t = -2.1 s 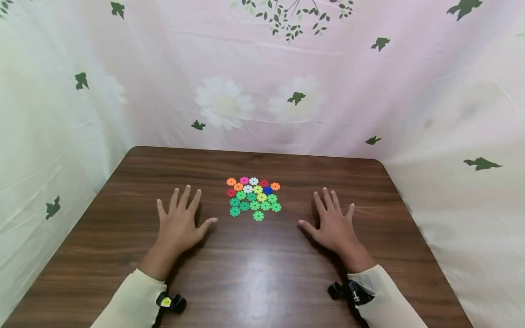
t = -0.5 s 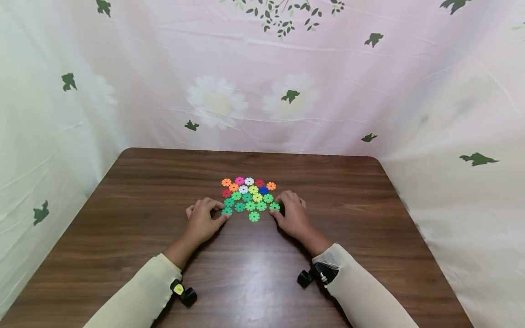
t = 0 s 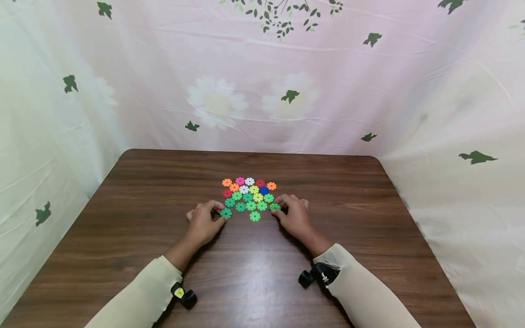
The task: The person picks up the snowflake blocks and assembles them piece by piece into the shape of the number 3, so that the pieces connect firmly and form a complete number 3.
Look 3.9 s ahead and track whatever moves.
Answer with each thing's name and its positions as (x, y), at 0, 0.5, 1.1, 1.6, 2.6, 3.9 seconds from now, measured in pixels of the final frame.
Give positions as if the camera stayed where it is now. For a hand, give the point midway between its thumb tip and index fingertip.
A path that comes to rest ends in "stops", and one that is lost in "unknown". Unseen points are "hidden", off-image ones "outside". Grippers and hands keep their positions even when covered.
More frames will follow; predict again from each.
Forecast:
dark green snowflake block: (226, 213) (240, 212) (250, 207) (251, 207) (251, 209) (244, 207)
light green snowflake block: (275, 208) (270, 205) (264, 205) (264, 206) (261, 208) (251, 208)
left hand: (228, 216) (240, 213) (251, 211) (253, 210) (253, 214) (247, 209)
right hand: (276, 209) (273, 210) (268, 206) (266, 207) (263, 211) (260, 218)

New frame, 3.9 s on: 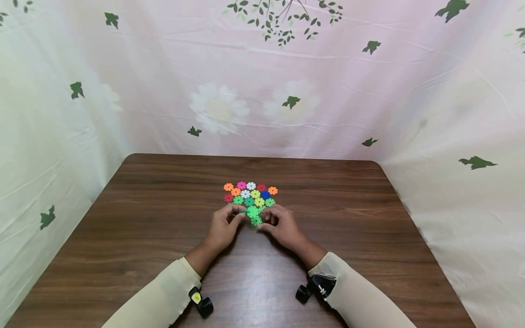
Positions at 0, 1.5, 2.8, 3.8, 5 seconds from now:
light green snowflake block: (256, 220) (259, 224) (262, 211) (258, 211) (255, 217)

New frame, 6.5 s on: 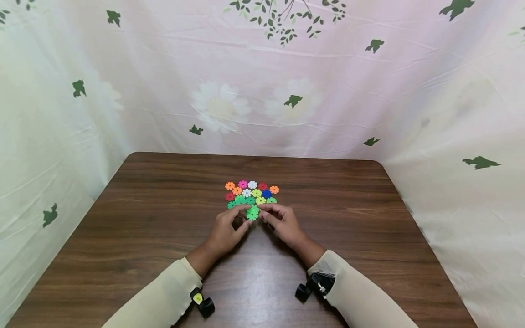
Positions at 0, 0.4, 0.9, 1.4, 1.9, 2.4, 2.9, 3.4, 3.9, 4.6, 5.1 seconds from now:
light green snowflake block: (253, 214) (248, 214) (247, 213) (246, 213) (245, 213) (243, 211) (241, 210) (243, 210) stops
left hand: (254, 217) (253, 216) (252, 214) (253, 215) (251, 212) (247, 213) (244, 210) (246, 212) (246, 216) stops

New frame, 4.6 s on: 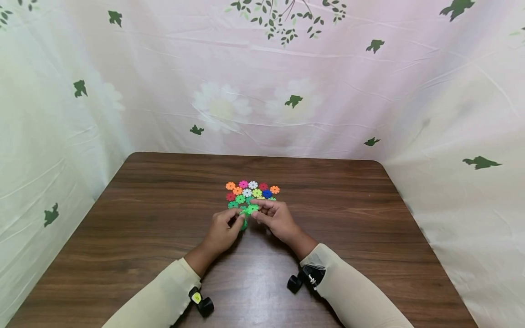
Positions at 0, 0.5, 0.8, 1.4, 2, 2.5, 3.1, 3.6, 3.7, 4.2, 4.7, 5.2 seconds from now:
right hand: (254, 210) (254, 212) (254, 213) (256, 210) (258, 206) (267, 207) (266, 211) (263, 209) (262, 207) (262, 207) (261, 209) (259, 212)

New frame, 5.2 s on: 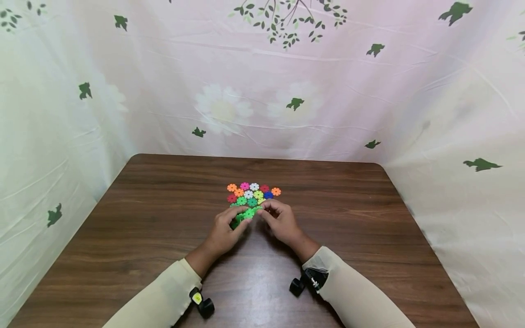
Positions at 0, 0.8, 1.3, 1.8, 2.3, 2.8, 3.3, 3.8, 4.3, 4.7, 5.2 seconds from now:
light green snowflake block: hidden hidden hidden (273, 203) (274, 204) (268, 203) (260, 205) (259, 208) stops
right hand: (261, 213) (260, 217) (263, 210) (275, 205) (278, 207) (269, 204) (261, 205) (259, 208) stops

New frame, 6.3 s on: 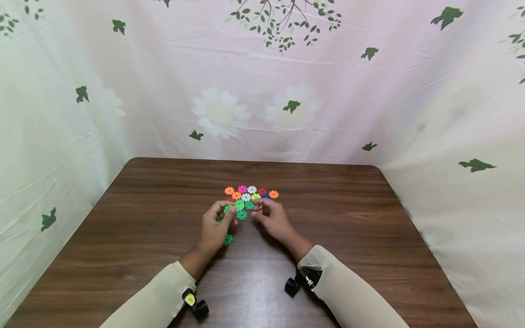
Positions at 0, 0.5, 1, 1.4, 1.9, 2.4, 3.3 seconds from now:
dark green snowflake block: (228, 240) (227, 239) (226, 237) (230, 238) (236, 240) (238, 244) (237, 246)
light green snowflake block: hidden hidden (225, 231) (226, 231) (232, 234) (233, 238) (233, 240)
dark green snowflake block: (242, 215) (242, 215) (240, 214) (244, 216) (244, 211) (245, 204) (245, 204)
right hand: (254, 210) (246, 215) (244, 217) (247, 219) (249, 212) (251, 207) (252, 208)

